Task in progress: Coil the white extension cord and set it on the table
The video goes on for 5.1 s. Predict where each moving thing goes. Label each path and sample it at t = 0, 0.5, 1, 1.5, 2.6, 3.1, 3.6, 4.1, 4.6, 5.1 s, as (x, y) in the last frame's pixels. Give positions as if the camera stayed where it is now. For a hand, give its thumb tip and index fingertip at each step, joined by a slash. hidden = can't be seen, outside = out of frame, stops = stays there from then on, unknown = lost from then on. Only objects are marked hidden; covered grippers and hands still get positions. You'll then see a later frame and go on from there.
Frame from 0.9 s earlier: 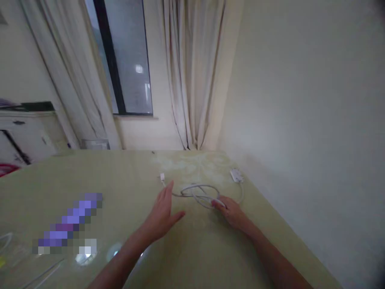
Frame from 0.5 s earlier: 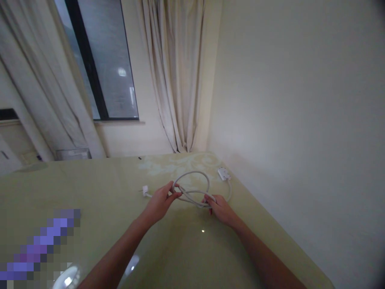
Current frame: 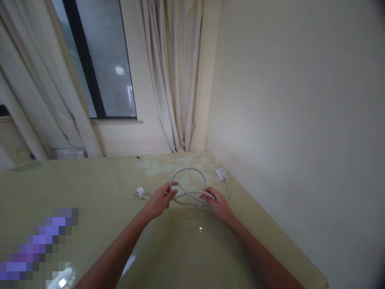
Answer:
white extension cord: (189, 191) (190, 201) (193, 196) (192, 197) (195, 195) (198, 205) (203, 203) (198, 210) (176, 191) (169, 177)
left hand: (177, 190)/(178, 185) (179, 202)/(181, 192) (181, 189)/(175, 194) (178, 194)/(168, 196) (177, 193)/(172, 195) (179, 199)/(175, 200) (175, 211)/(174, 204) (175, 206)/(174, 199) (154, 180)/(150, 177) (142, 168)/(136, 165)
right hand: (203, 194)/(201, 196) (197, 206)/(202, 213) (199, 194)/(195, 198) (205, 185)/(199, 187) unknown

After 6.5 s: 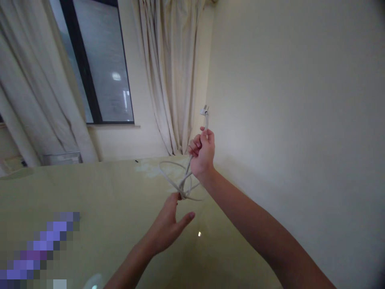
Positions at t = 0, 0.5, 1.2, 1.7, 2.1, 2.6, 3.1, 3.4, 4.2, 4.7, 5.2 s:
white extension cord: (184, 178) (184, 178) (179, 183) (173, 189) (179, 192) (186, 182) (192, 186) (191, 186) (188, 194) (189, 186) (185, 184)
left hand: (189, 207)/(186, 196) (169, 183)/(168, 179) (162, 172)/(163, 167) (168, 177)/(165, 178) (174, 175)/(171, 177) (180, 160)/(176, 161) (190, 168)/(187, 163) (181, 173)/(185, 162) (177, 169)/(174, 163) (150, 160)/(147, 163) (159, 194)/(157, 188)
right hand: (203, 127)/(202, 131) (204, 127)/(208, 127) (222, 141)/(217, 147) (212, 146)/(213, 148) (205, 150)/(216, 144) (199, 162)/(210, 159) (180, 170)/(182, 164) (186, 163)/(181, 162) (192, 159)/(187, 161) (210, 154)/(205, 152) (216, 132)/(211, 130)

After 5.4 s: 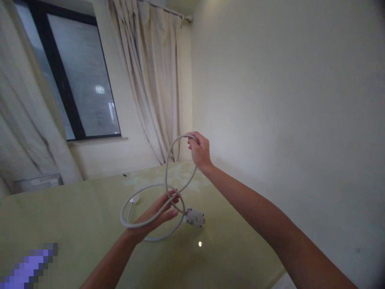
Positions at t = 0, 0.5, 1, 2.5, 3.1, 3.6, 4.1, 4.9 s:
white extension cord: (170, 197) (152, 180) (151, 182) (165, 198) (164, 200) (166, 197) (171, 197) (193, 205)
left hand: (175, 210)/(177, 195) (160, 176)/(163, 180) (155, 175)/(150, 173) (157, 192)/(158, 189) (163, 182)/(160, 187) (154, 190)/(151, 193) (150, 190)/(145, 198) (186, 168)/(185, 178)
right hand: (191, 138)/(185, 137) (169, 193)/(171, 185) (192, 206)/(188, 188) (229, 160)/(223, 151) (222, 163)/(223, 164) (230, 173)/(231, 171) (228, 172)/(229, 168) (184, 166)/(185, 173)

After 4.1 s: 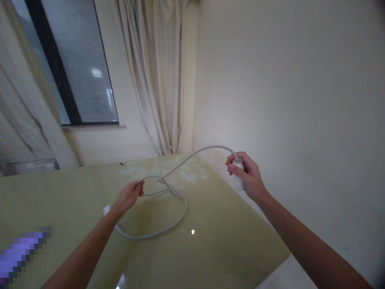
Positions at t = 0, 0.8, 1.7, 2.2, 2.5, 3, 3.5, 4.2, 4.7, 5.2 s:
white extension cord: (168, 188) (191, 197) (190, 190) (210, 192) (204, 191) (199, 173) (217, 186) (187, 106) (184, 151) (194, 147)
left hand: (147, 179)/(142, 187) (186, 159)/(183, 169) (143, 156)/(145, 165) (124, 188)/(117, 199) (129, 197)/(116, 205) (189, 154)/(189, 151) (232, 202)/(231, 209) (168, 121)/(166, 132) (179, 106)/(183, 120) (200, 169)/(199, 165)
right hand: (229, 166)/(230, 162) (184, 158)/(183, 164) (196, 161)/(187, 150) (229, 117)/(212, 129) (214, 98)/(214, 99) (196, 64)/(168, 60) (213, 37)/(208, 39) (258, 119)/(246, 122) (225, 123)/(211, 141) (210, 110)/(205, 115)

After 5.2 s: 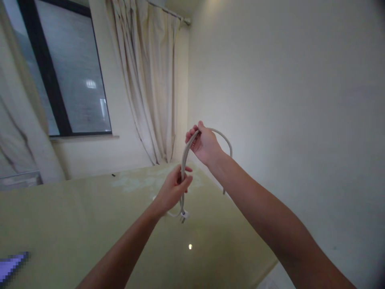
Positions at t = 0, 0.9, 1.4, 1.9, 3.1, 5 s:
white extension cord: (185, 157) (191, 199) (178, 218) (161, 220) (147, 217) (182, 183)
left hand: (192, 177)/(191, 174) (163, 211)/(166, 214) (162, 202)/(171, 198) (147, 192)/(151, 190) (121, 182)/(126, 177) (130, 227)/(133, 219)
right hand: (199, 122)/(195, 127) (208, 178)/(206, 186) (190, 229)/(191, 230) (194, 253)/(193, 252) (195, 194)/(190, 194) (249, 106)/(245, 115)

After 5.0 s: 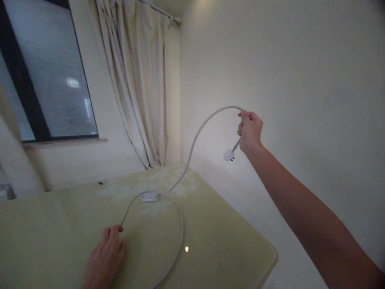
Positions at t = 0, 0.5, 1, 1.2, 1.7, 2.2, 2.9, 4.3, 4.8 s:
white extension cord: (176, 189) (178, 178) (158, 183) (156, 182) (154, 197) (163, 212) (162, 218) (174, 181) (181, 167)
left hand: (120, 240)/(123, 231) (187, 201)/(188, 199) (138, 161)/(138, 167) (138, 148)/(133, 146) (163, 153)/(166, 157) (162, 185)/(149, 173) (162, 175)/(154, 183) (173, 157)/(176, 163) (155, 195)/(155, 193)
right hand: (243, 106)/(239, 115) (221, 77)/(216, 93) (186, 145)/(185, 154) (166, 162)/(166, 170) (157, 161)/(163, 169) (158, 160)/(158, 165) (164, 159)/(171, 168) (178, 156)/(180, 168) (209, 132)/(210, 144)

